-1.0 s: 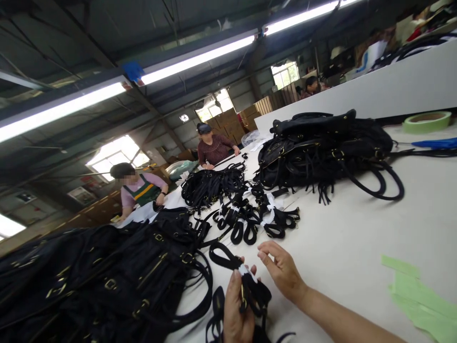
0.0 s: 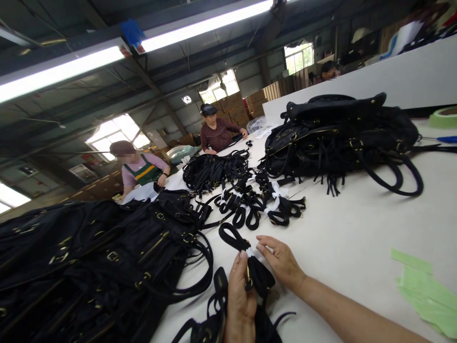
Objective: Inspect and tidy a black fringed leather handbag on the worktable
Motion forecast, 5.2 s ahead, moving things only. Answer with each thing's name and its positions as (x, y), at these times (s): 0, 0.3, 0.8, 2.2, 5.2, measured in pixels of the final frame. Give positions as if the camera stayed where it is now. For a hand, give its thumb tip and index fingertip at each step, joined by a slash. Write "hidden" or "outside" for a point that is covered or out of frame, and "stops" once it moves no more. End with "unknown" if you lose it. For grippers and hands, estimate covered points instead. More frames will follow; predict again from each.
coiled black shoulder strap with white wrap: (250, 254) (258, 256) (266, 246) (262, 244) (258, 235)
left hand: (248, 250)/(248, 249) (254, 252)/(258, 251) (269, 259)/(268, 253) (245, 253)/(243, 247) (258, 251)/(252, 247)
right hand: (259, 245)/(255, 250) (261, 241)/(261, 250) (272, 226)/(270, 232) (273, 225)/(270, 230) (261, 246)/(266, 251)

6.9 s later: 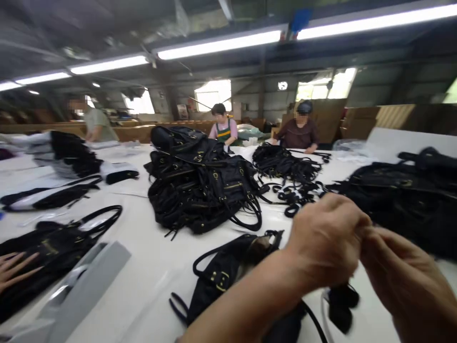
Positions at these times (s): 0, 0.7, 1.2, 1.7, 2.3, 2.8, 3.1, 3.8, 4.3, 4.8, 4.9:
black fringed leather handbag: (239, 281) (243, 277) (241, 318) (245, 341) outside outside outside outside outside stops
left hand: (368, 227)/(372, 231) (254, 315)/(252, 282) outside (222, 301)/(239, 275) (232, 286)/(246, 275) (249, 268)/(250, 265) (233, 282)/(241, 260) (230, 286)/(226, 291) (227, 287)/(225, 293) (228, 292)/(223, 299) (229, 294)/(223, 299)
right hand: (370, 237)/(358, 240) (333, 215)/(314, 224) (301, 225)/(285, 230) (292, 294)/(283, 302) (247, 279)/(243, 290) (249, 278)/(246, 283) (248, 270)/(245, 277) (245, 271)/(242, 274) (241, 291)/(241, 295) (235, 300)/(238, 305) (234, 300)/(236, 304)

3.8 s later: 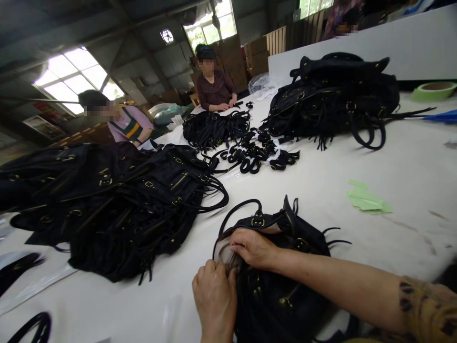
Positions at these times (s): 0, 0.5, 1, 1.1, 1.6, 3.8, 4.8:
black fringed leather handbag: (280, 284) (280, 294) (279, 291) (279, 289) (279, 289) (270, 248) (275, 281)
left hand: (228, 268)/(228, 274) (225, 275)/(226, 279) (228, 277)/(228, 284) (229, 278)/(228, 284) (232, 279)/(237, 283) (254, 231)/(250, 229) (218, 278)/(223, 276)
right hand: (232, 247)/(231, 252) (236, 267)/(238, 269) (236, 276)/(241, 276) (236, 277)/(239, 277) (235, 270)/(236, 275) unknown

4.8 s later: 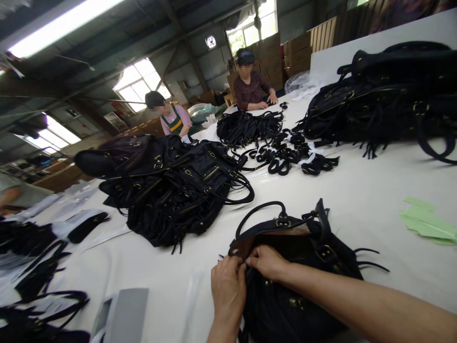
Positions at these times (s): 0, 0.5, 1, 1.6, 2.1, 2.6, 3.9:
black fringed leather handbag: (296, 286) (295, 283) (296, 277) (297, 270) (296, 272) (297, 269) (298, 273)
left hand: (239, 266)/(244, 266) (240, 264)/(244, 269) (226, 253)/(229, 252) (247, 250)/(249, 251) (248, 251)/(249, 249) (248, 253)/(242, 253) (248, 257)/(243, 262)
right hand: (248, 263)/(249, 267) (250, 261)/(250, 268) (248, 247)/(245, 244) (250, 240)/(247, 240) (249, 244)/(249, 249) (249, 247)/(250, 252) (252, 252)/(255, 259)

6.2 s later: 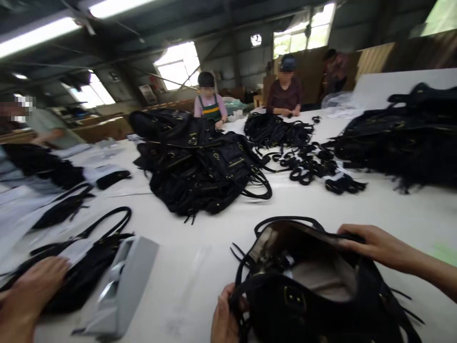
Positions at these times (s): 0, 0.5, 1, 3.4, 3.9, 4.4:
black fringed leather handbag: (311, 295) (297, 252) (289, 226) (288, 237) (293, 238) (295, 243)

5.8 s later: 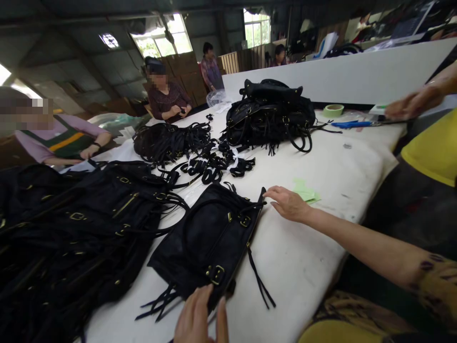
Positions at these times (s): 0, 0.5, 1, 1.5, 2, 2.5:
black fringed leather handbag: (208, 243) (208, 239) (214, 242) (219, 244) (218, 250) (208, 252)
left hand: (224, 293)/(218, 279) (229, 271)/(227, 255) (268, 228)/(266, 237) (263, 260)/(267, 275) (272, 269)/(273, 274) (242, 290)/(248, 305)
right hand: (272, 204)/(263, 199) (270, 209)/(269, 211) (278, 220)/(277, 221) (282, 214)/(281, 214) (273, 241)/(277, 235) (259, 228)/(262, 225)

